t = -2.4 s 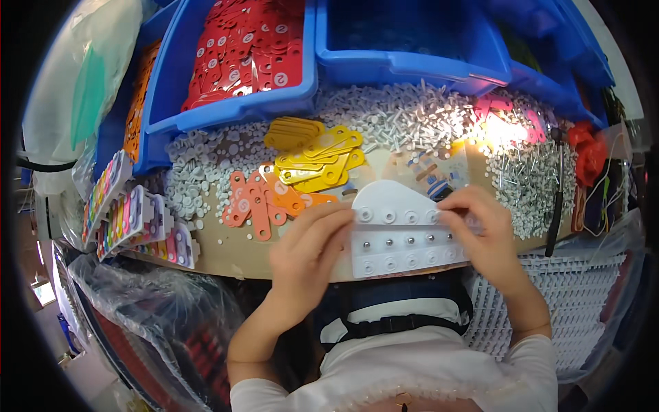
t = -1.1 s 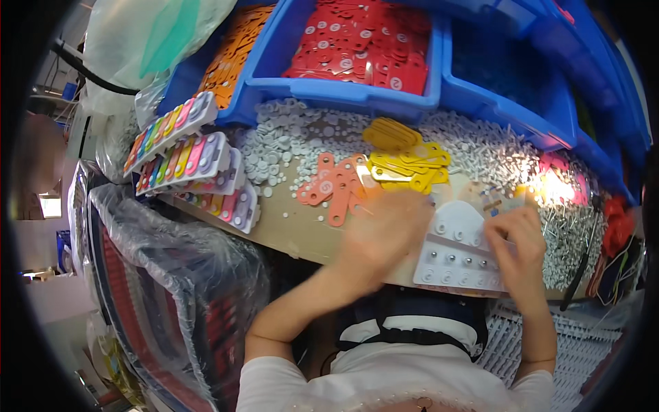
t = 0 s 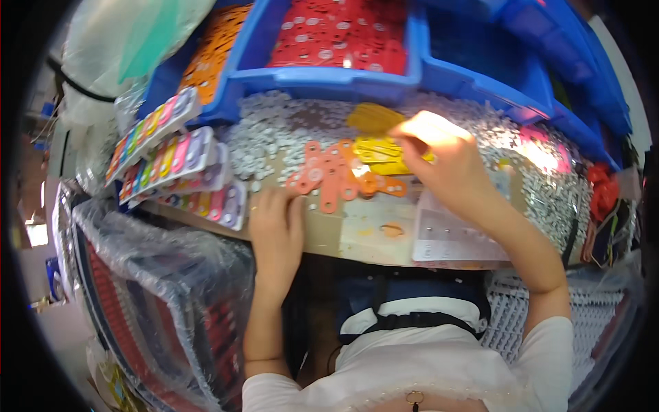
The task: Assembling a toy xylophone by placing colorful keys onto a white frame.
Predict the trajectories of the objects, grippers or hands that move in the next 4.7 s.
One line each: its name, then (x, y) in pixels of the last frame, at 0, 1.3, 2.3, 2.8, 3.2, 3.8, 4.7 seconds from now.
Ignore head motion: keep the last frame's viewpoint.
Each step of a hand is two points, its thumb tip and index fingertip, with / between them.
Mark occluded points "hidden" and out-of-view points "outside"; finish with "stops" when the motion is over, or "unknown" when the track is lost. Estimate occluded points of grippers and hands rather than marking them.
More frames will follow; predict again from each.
white xylophone frame: (460, 229) (470, 228) stops
left hand: (300, 202)/(295, 198) (419, 269)/(435, 253) (427, 268)/(432, 255) (431, 264)/(440, 251) (429, 266)/(436, 252) (423, 262)/(431, 257) (407, 244)/(412, 233)
right hand: (406, 146)/(399, 139) (448, 270)/(449, 257) (450, 265)/(456, 252) (450, 263)/(454, 253) (450, 262)/(455, 254) (450, 267)/(452, 253) (452, 261)/(456, 248)

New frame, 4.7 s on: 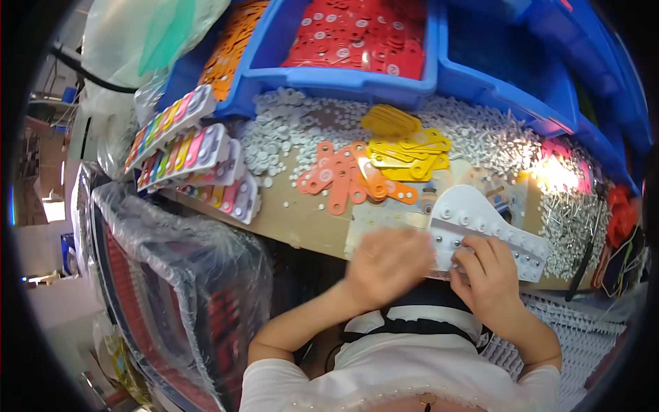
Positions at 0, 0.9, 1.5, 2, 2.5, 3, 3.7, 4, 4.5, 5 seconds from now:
white xylophone frame: (481, 239) (473, 241) (473, 241) (471, 237) (475, 237) (484, 241) (469, 248) stops
left hand: (408, 252)/(413, 241) (305, 216)/(303, 210) (340, 219)/(339, 210) (492, 248)/(507, 234) (472, 255)/(500, 240) (445, 245)/(466, 213) (292, 146)/(288, 142) (284, 195)/(279, 184) (305, 213)/(303, 204) (326, 224)/(324, 219)
right hand: (454, 272)/(458, 260) (311, 137)/(315, 129) (516, 218)/(518, 212) (517, 241)/(520, 235) (512, 246)/(521, 238) (515, 249)/(518, 239) (335, 130)/(326, 123) (328, 125)/(328, 119) (337, 125)/(337, 122) (360, 144)/(356, 139)

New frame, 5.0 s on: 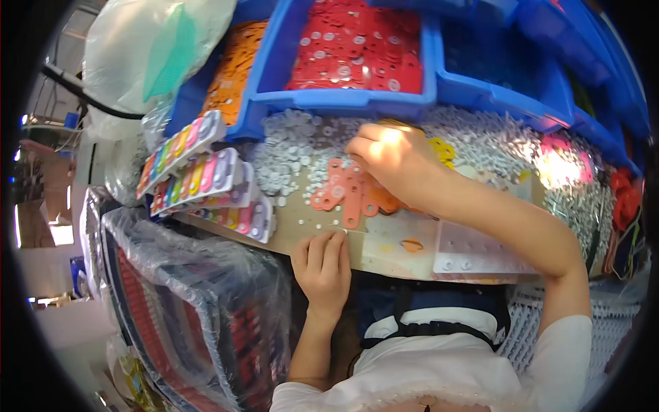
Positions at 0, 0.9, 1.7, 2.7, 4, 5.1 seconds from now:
white xylophone frame: (482, 250) (496, 233) (488, 236) (486, 235) (477, 238) (494, 240)
left hand: (337, 238)/(335, 233) (459, 272)/(471, 259) (450, 284)/(483, 260) (438, 273)/(459, 252) (306, 223)/(304, 214) (478, 285)/(497, 270)
right hand: (363, 158)/(359, 154) (489, 266)/(491, 260) (491, 280)/(494, 268) (494, 279)/(497, 271) (474, 180)/(474, 173) (512, 271)/(517, 263)

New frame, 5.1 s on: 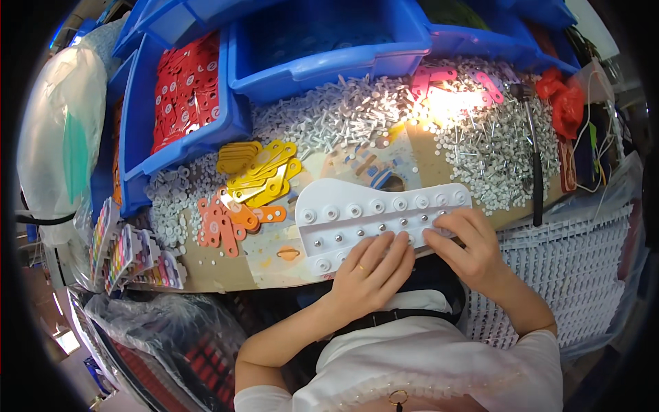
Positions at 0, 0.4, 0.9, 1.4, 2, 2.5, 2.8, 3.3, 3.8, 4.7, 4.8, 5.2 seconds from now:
white xylophone frame: (377, 224) (369, 222) (320, 244) (320, 244) (384, 221) (388, 216) (384, 219) (380, 222) (367, 225) (306, 273) stops
left hand: (396, 268)/(409, 249) (398, 275)/(410, 250) (207, 185)/(203, 176) (234, 206)/(231, 197) (428, 206)/(434, 198) (430, 220)/(441, 202) (421, 239)/(445, 209) (424, 249)/(445, 211) (277, 225)/(271, 206) (225, 245)/(224, 244) (236, 238)/(231, 237) (228, 229)/(217, 229)
right hand: (436, 241)/(434, 234) (442, 247)/(436, 237) (343, 148)/(315, 130) (263, 210)/(254, 196) (474, 193)/(474, 184) (458, 200)/(459, 193) (461, 208)/(466, 200) (458, 215)/(452, 199) (455, 196)/(446, 186) (215, 195)/(214, 192) (213, 186)/(210, 184) (245, 242)/(235, 241)

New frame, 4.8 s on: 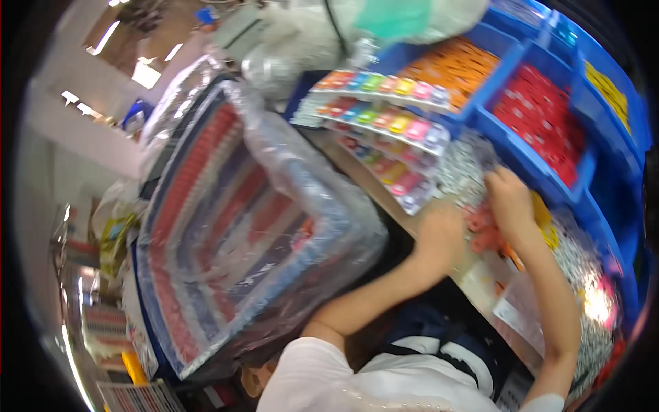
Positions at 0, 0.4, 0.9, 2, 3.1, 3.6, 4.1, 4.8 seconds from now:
white xylophone frame: (523, 312) (523, 312) (530, 302) (536, 316) (521, 301) (513, 312) (522, 313) (521, 312)
left hand: (455, 230)/(452, 225) (486, 228)/(481, 220) (508, 253)/(510, 241) (531, 339)/(544, 335) (521, 354)/(531, 345) (513, 358)/(529, 350) (516, 354)/(532, 348) (510, 354)/(529, 341)
right hand: (488, 189)/(487, 185) (499, 253)/(500, 247) (544, 305)/(543, 300) (539, 358)/(543, 356) (546, 350)/(551, 346) (530, 361)/(539, 357) (528, 356)/(540, 351) (524, 357)/(542, 346)

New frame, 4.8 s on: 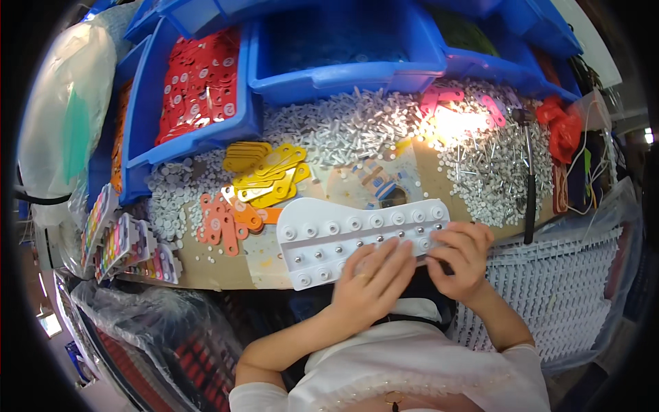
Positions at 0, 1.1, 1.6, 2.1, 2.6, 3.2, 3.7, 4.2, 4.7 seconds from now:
red number 2 key: hidden hidden hidden hidden (181, 98) (352, 238) (328, 253) (337, 251) (332, 250)
orange number 1 key: hidden hidden (256, 213) (252, 210) (243, 216) (250, 238) (306, 249) stops
left hand: (397, 278)/(402, 254) (172, 109)/(169, 118) (258, 212)/(245, 193) (279, 236)/(263, 212) (276, 240)/(246, 216) (264, 266)/(260, 256) (320, 281)/(320, 270) (321, 286)/(323, 276) (317, 283)/(315, 274)
right hand: (425, 259)/(430, 238) (284, 88)/(281, 67) (272, 117)/(265, 109) (210, 105)/(205, 103) (184, 104)/(180, 97) (352, 222)/(347, 200) (336, 248)/(326, 225) (347, 278)/(328, 229) (345, 279)/(326, 226)

